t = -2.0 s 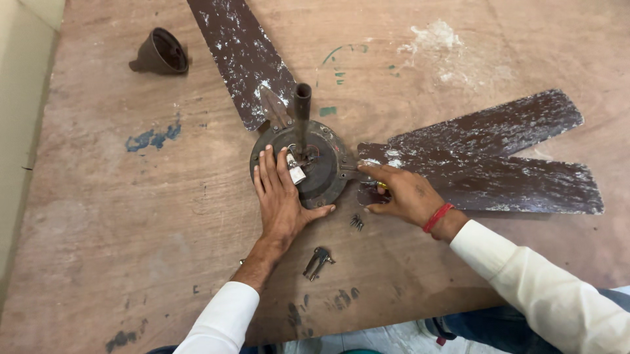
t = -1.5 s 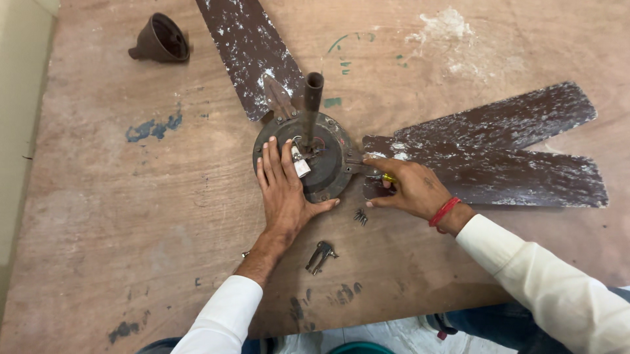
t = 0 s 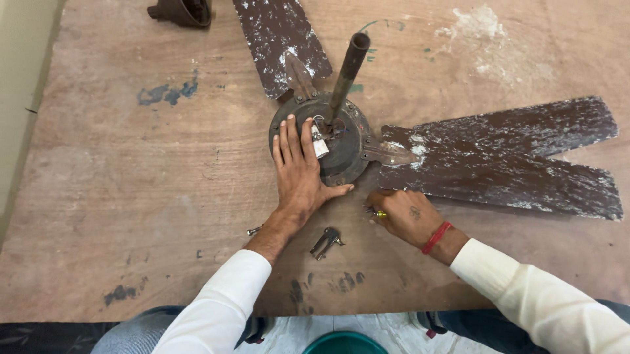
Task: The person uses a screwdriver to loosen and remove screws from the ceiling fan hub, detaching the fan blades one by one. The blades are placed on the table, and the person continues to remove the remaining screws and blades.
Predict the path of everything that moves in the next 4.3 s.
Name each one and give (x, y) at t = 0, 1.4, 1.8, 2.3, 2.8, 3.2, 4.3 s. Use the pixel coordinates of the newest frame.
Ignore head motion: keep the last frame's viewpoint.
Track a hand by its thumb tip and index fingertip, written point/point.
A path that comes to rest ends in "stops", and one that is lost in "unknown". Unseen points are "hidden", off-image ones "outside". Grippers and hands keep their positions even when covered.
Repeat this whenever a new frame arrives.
yellow screwdriver: (381, 213) (390, 154) (401, 186) (403, 208) (402, 226) (400, 223) (407, 211)
small metal screw: hidden (366, 151) (368, 166) (375, 172) (374, 191) (371, 200) (382, 184)
right hand: (372, 220)/(374, 205) (371, 156)/(367, 143) (379, 170)/(366, 160) (387, 175)/(372, 169) (386, 193)/(373, 184) (382, 202)/(363, 191) (391, 189)/(382, 185)

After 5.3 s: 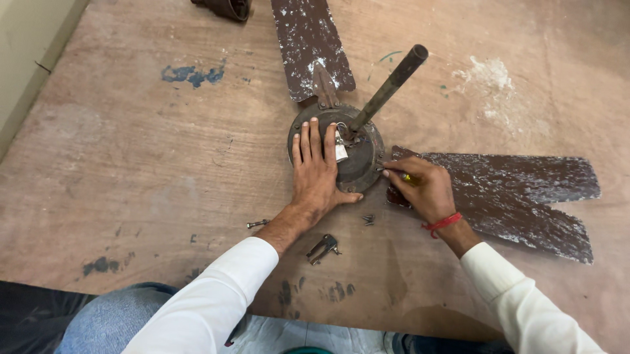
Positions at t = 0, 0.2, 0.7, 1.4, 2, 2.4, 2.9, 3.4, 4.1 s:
yellow screwdriver: (406, 177) (404, 176) (401, 178) (400, 176) (402, 176) (401, 176) (402, 176) (403, 175) (432, 175)
right hand: (387, 175)/(386, 163) (386, 174)/(383, 163) (385, 174)/(380, 162) (382, 173)/(381, 162) (382, 173)/(382, 163) (380, 175)/(382, 162) (385, 174)/(381, 163) (384, 174)/(383, 159) (444, 151)/(424, 136)

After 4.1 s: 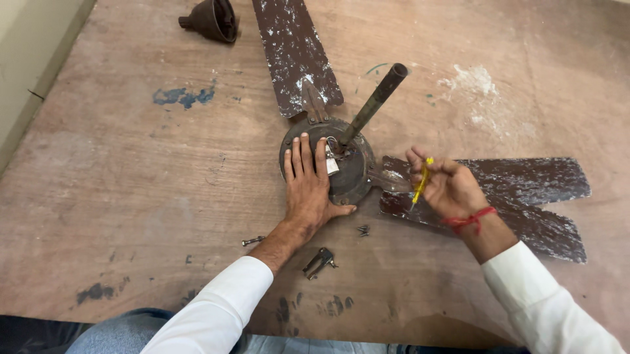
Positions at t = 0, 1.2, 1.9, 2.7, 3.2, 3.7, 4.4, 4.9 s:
yellow screwdriver: (421, 184) (399, 165) (392, 169) stops
right hand: (431, 161)/(411, 147) (402, 169)/(407, 144) (396, 173)/(398, 143) (392, 172)/(400, 153) (396, 169)/(403, 153) (396, 170)/(403, 154) (394, 174)/(399, 159) (399, 169)/(405, 154)

